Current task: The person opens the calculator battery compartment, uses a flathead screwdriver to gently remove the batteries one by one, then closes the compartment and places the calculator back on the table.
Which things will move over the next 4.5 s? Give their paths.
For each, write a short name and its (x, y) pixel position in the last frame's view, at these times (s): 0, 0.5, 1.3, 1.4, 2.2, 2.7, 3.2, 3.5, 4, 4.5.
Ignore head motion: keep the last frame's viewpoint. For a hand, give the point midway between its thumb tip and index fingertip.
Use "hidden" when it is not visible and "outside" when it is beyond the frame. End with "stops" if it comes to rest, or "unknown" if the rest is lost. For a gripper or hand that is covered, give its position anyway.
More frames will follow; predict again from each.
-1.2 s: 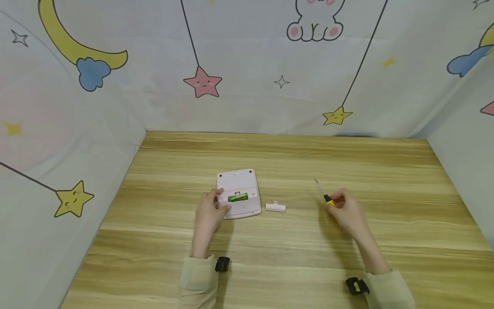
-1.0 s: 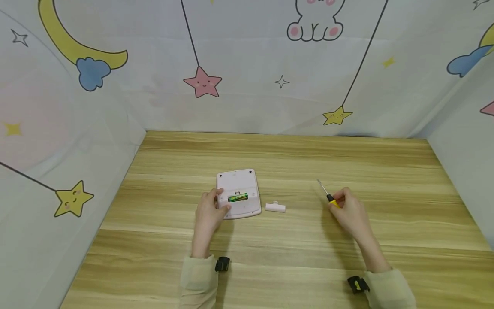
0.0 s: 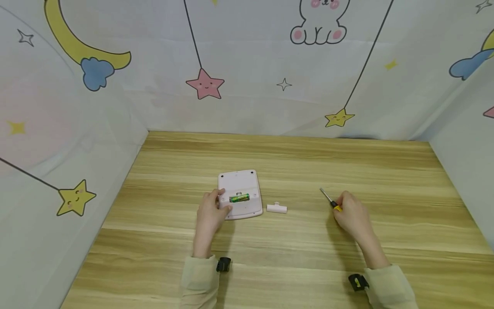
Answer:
right hand: (331, 206) (332, 206) (327, 201) (326, 197) (273, 190) (255, 193) (244, 195) (239, 196) (236, 198) (236, 198)

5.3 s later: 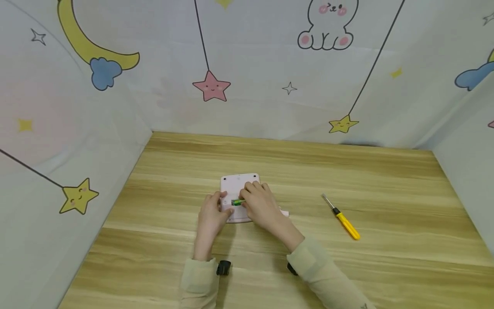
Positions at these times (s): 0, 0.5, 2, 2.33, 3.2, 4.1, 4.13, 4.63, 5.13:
green battery: (240, 202) (243, 201) (266, 217) (270, 223) (274, 226) stops
pale pink battery cover: (285, 214) (285, 214) (285, 214) (285, 214) (285, 214) (285, 214) (285, 214) (285, 214) (271, 216)
right hand: (238, 201) (240, 201) (263, 215) (266, 221) (271, 224) (270, 217) (270, 216) (274, 209) (272, 210)

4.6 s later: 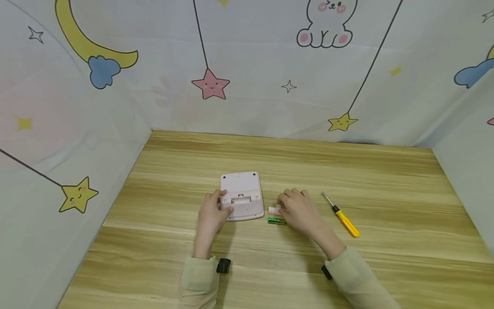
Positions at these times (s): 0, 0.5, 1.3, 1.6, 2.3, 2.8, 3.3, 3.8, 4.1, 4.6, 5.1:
pale pink battery cover: (275, 210) (274, 210) (273, 208) (273, 209) (267, 204) (258, 199) (247, 199) (242, 198) stops
right hand: (274, 207) (272, 207) (271, 206) (271, 206) (265, 201) (257, 199) (248, 196) (242, 197) (239, 197) stops

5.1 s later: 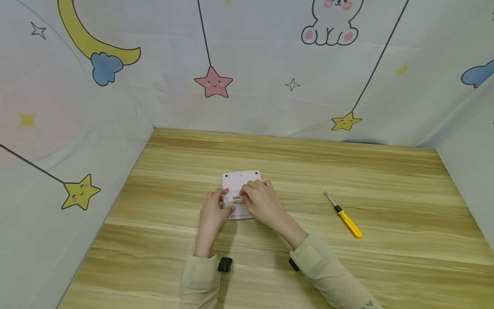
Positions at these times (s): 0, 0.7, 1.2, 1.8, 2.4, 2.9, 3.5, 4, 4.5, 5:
right hand: (239, 196) (238, 195) (238, 194) (237, 193) (238, 195) (239, 196) (254, 192) stops

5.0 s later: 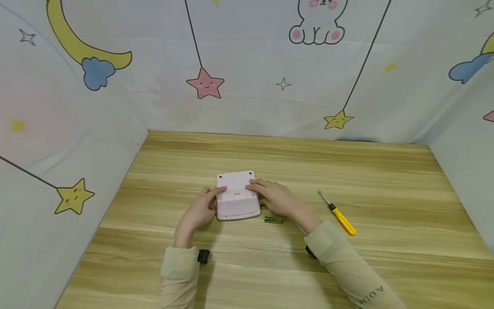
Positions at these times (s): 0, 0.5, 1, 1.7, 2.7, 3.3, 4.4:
pink calculator: (238, 196) (238, 195) (239, 197) (237, 195) (235, 188) (235, 190) (235, 186)
left hand: (217, 198) (217, 196) (218, 197) (216, 191) (214, 187) (212, 182) (211, 183)
right hand: (247, 192) (249, 191) (252, 189) (252, 187) (252, 182) (250, 178) (252, 177)

